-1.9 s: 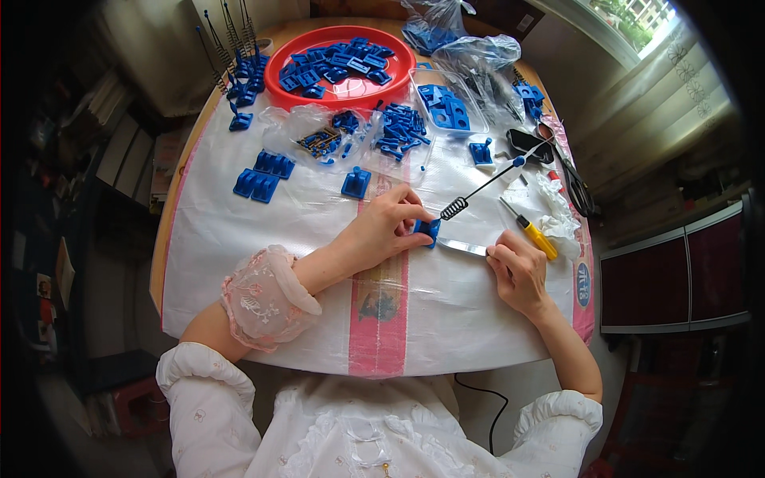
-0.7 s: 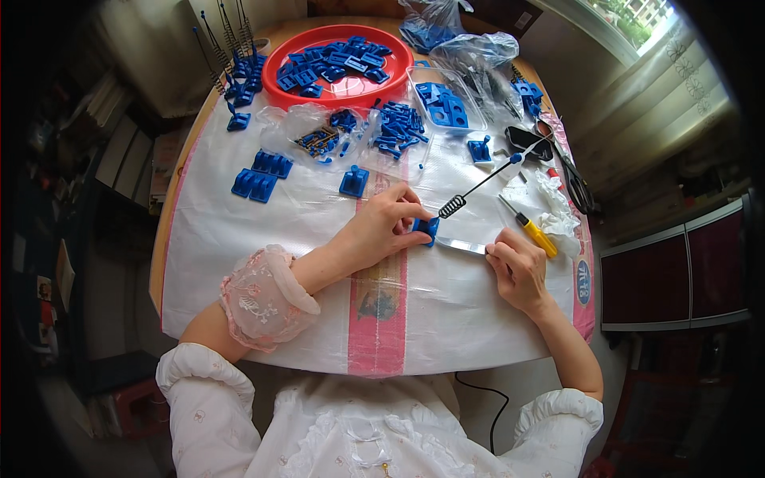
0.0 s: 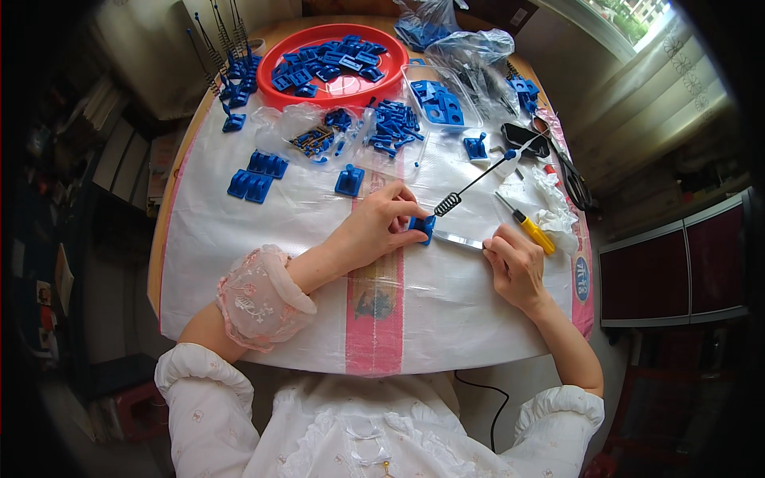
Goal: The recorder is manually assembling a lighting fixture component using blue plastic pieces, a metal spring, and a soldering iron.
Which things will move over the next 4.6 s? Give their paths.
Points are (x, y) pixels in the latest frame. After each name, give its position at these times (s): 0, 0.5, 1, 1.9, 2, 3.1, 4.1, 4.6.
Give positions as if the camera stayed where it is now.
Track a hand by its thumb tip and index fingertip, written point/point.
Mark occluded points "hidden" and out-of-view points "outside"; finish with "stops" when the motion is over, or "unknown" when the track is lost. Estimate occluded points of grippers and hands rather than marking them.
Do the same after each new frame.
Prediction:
small knife with black handle: (476, 244) (527, 227) (482, 223) (494, 223) (493, 223) (458, 198) (477, 282) (465, 281)
right hand: (489, 249)/(494, 250) (500, 243)/(505, 224) (464, 247)/(463, 222) (469, 240)/(467, 217) (469, 239)/(466, 216) (436, 223)/(436, 218) (473, 261)/(481, 256) (464, 262)/(467, 254)

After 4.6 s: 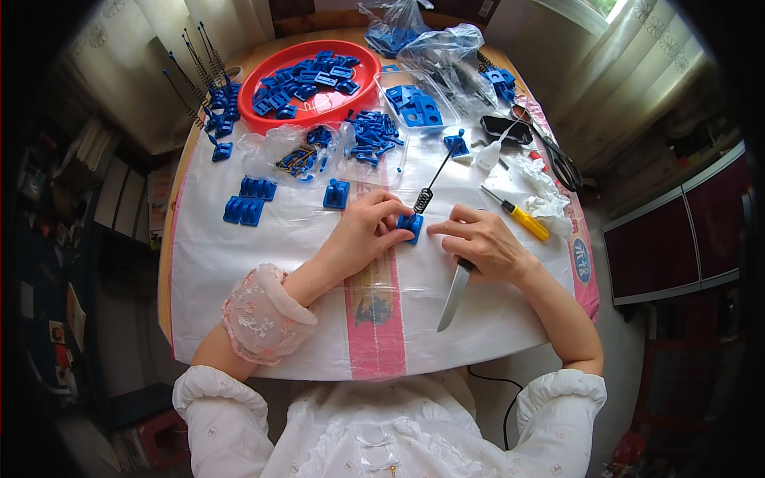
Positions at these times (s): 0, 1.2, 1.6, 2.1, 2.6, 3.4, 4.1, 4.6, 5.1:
small knife with black handle: (461, 276) (490, 206) (489, 217) (566, 241) (592, 234) (474, 240) (470, 235) stops
right hand: (458, 258)/(459, 249) (493, 216)/(500, 197) (499, 224)/(510, 217) (576, 243)/(581, 247) (597, 233)/(594, 246) (483, 243)/(492, 236) (478, 240)/(483, 234) stops

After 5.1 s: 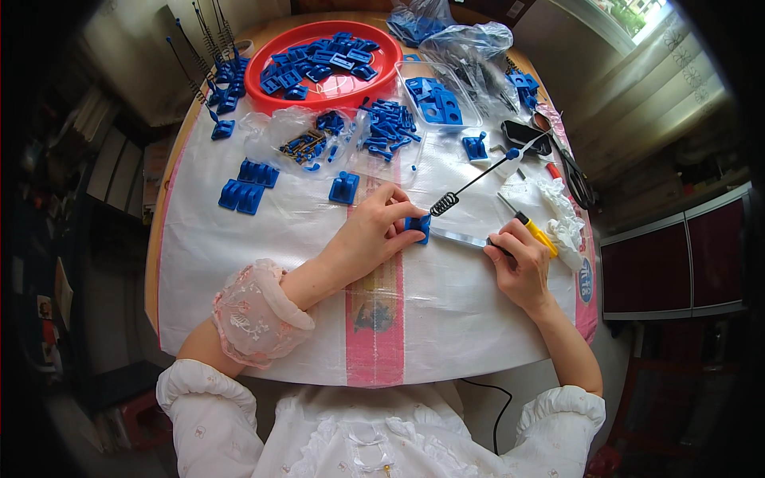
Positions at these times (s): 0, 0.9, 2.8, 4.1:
right hand: (486, 248)/(494, 243) (485, 248)/(493, 243) (486, 249)/(494, 243) (468, 265)/(464, 225)

